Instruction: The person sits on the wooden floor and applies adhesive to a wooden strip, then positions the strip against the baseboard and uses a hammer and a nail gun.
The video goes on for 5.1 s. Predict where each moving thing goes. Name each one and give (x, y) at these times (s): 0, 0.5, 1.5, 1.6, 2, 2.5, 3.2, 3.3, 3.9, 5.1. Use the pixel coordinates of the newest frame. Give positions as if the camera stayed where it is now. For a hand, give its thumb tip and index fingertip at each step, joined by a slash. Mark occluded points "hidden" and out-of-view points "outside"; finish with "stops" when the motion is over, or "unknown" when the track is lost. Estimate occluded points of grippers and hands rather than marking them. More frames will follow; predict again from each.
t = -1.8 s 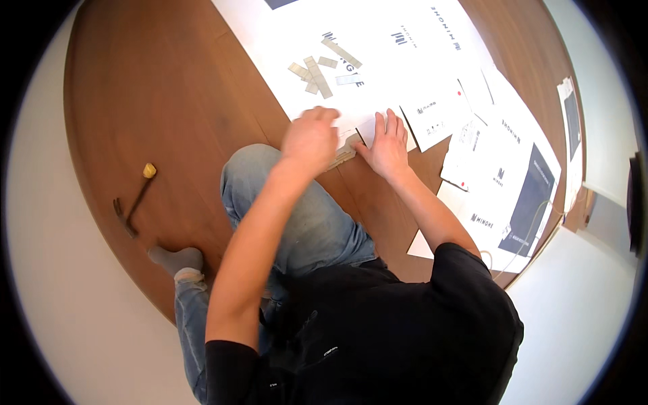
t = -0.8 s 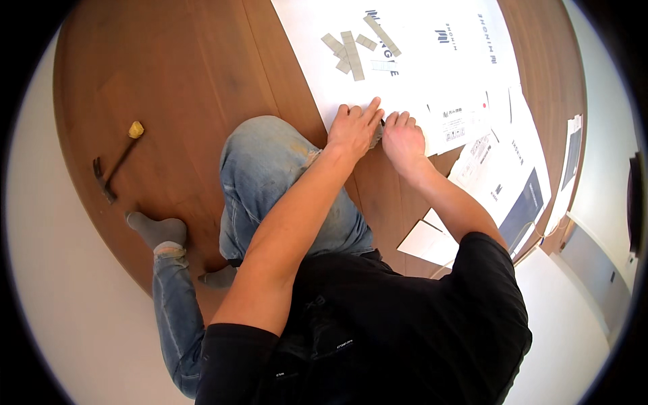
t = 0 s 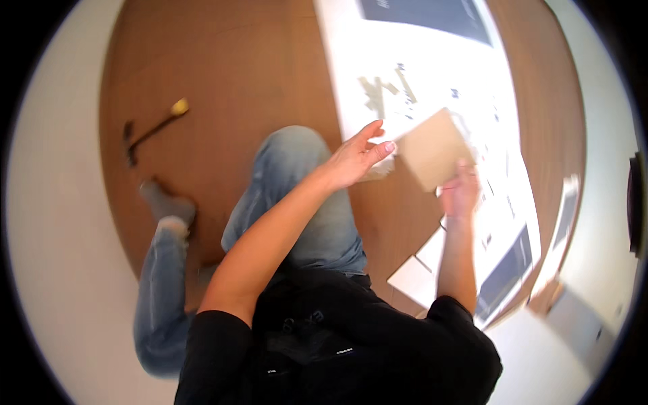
torn brown cardboard piece with taped edge: (433, 149) (192, 283) (171, 304) (175, 303) (185, 295) (170, 284) (151, 259) stops
small white-and-brown cardboard shim: hidden hidden hidden hidden hidden (160, 316) (175, 313) (174, 312) (177, 311) (176, 320)
left hand: (386, 147)/(379, 126) (164, 290)/(163, 280) (159, 331)/(161, 321) (162, 329)/(165, 318) (167, 316)/(171, 305) (163, 319)/(163, 305) (172, 320)/(171, 310) (171, 321)/(171, 312) (176, 317)/(177, 310) (179, 327)/(184, 323)
right hand: (465, 163)/(460, 150) (171, 281)/(175, 270) (163, 320)/(159, 312) (168, 317)/(164, 310) (173, 313)/(168, 311) (168, 311)/(164, 307) (171, 310)/(166, 307) (170, 307)/(165, 307) (172, 313)/(175, 307) (178, 321)/(180, 318)

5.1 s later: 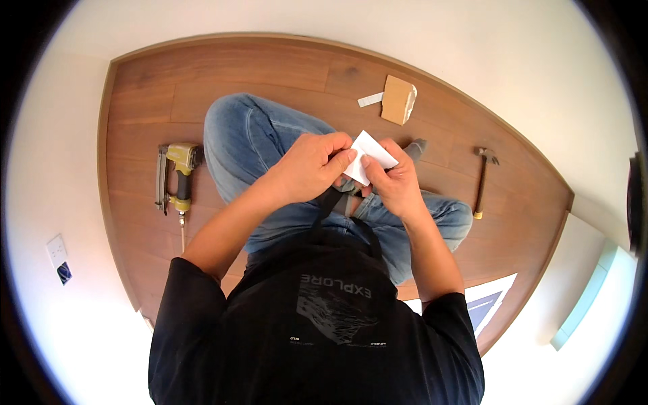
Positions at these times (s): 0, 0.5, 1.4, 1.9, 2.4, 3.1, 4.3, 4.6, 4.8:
small white-and-brown cardboard shim: (369, 158) (354, 174) (346, 186) (354, 180) (350, 199) (365, 111) (337, 46) (340, 44) (342, 45)
left hand: (355, 154)/(352, 163) (355, 160)/(357, 167) (342, 194)/(343, 188) (350, 189)/(343, 179) (342, 204)/(339, 198) (354, 101)/(350, 107) (333, 48)/(332, 44) stops
right hand: (363, 158)/(360, 157) (367, 176)/(360, 162) (350, 190)/(353, 190) (354, 187)/(354, 184) (346, 199)/(345, 201) (365, 115)/(360, 124) (348, 51)/(348, 46) (353, 50)/(354, 47) (355, 54)/(352, 46)

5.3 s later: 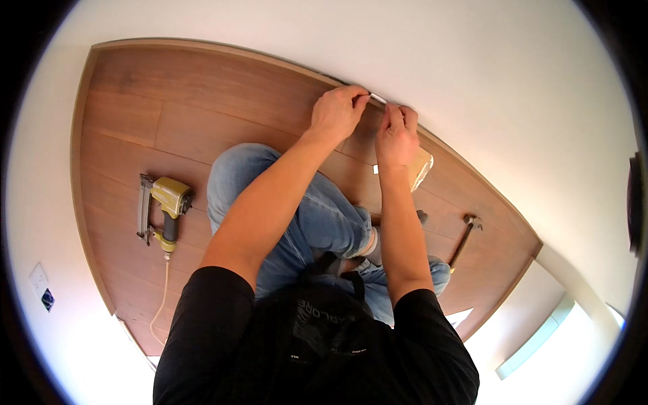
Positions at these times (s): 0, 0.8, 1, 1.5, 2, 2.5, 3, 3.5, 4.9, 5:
torn brown cardboard piece with taped edge: (420, 168) (420, 168) (420, 168) (418, 170) (410, 137) (384, 104) (385, 101) (385, 101) (350, 165) (350, 165)
left hand: (366, 98)/(363, 96) (365, 105)/(371, 96) (362, 118)/(373, 101) (368, 120)/(380, 95) (387, 139)/(384, 136) (366, 95)/(363, 106) (366, 96)/(362, 109) (364, 96)/(361, 108) (357, 90)/(350, 107) (362, 92)/(352, 107)
right hand: (388, 113)/(389, 104) (369, 115)/(378, 100) (393, 147)/(411, 136) (413, 174)/(423, 175) (417, 150)/(421, 141) (400, 108)/(401, 103) (401, 107)/(403, 99) (399, 105)/(401, 98) (397, 112)/(383, 115) (397, 112)/(382, 115)

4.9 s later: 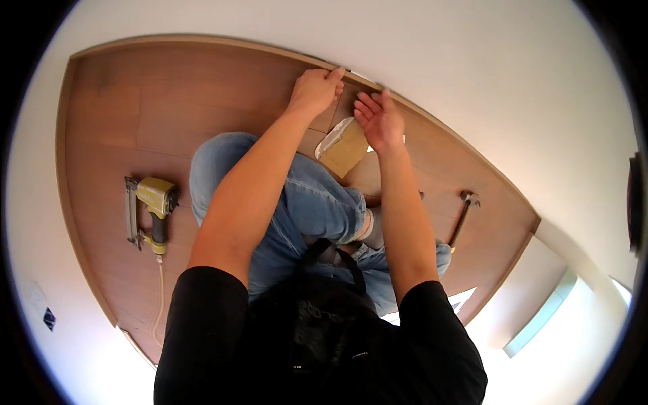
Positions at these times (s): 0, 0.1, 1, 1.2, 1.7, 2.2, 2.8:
left hand: (343, 69)/(337, 88) (348, 71)/(338, 88) (314, 55)/(315, 68) (314, 56)/(312, 69) (329, 65)/(323, 72) (335, 70)/(328, 78) (330, 63)/(326, 75)
right hand: (386, 90)/(371, 94) (386, 90)/(371, 94) (383, 84)/(368, 90) (379, 82)/(363, 89) (376, 80)/(359, 87) (365, 78)/(348, 85) (366, 75)/(352, 84)

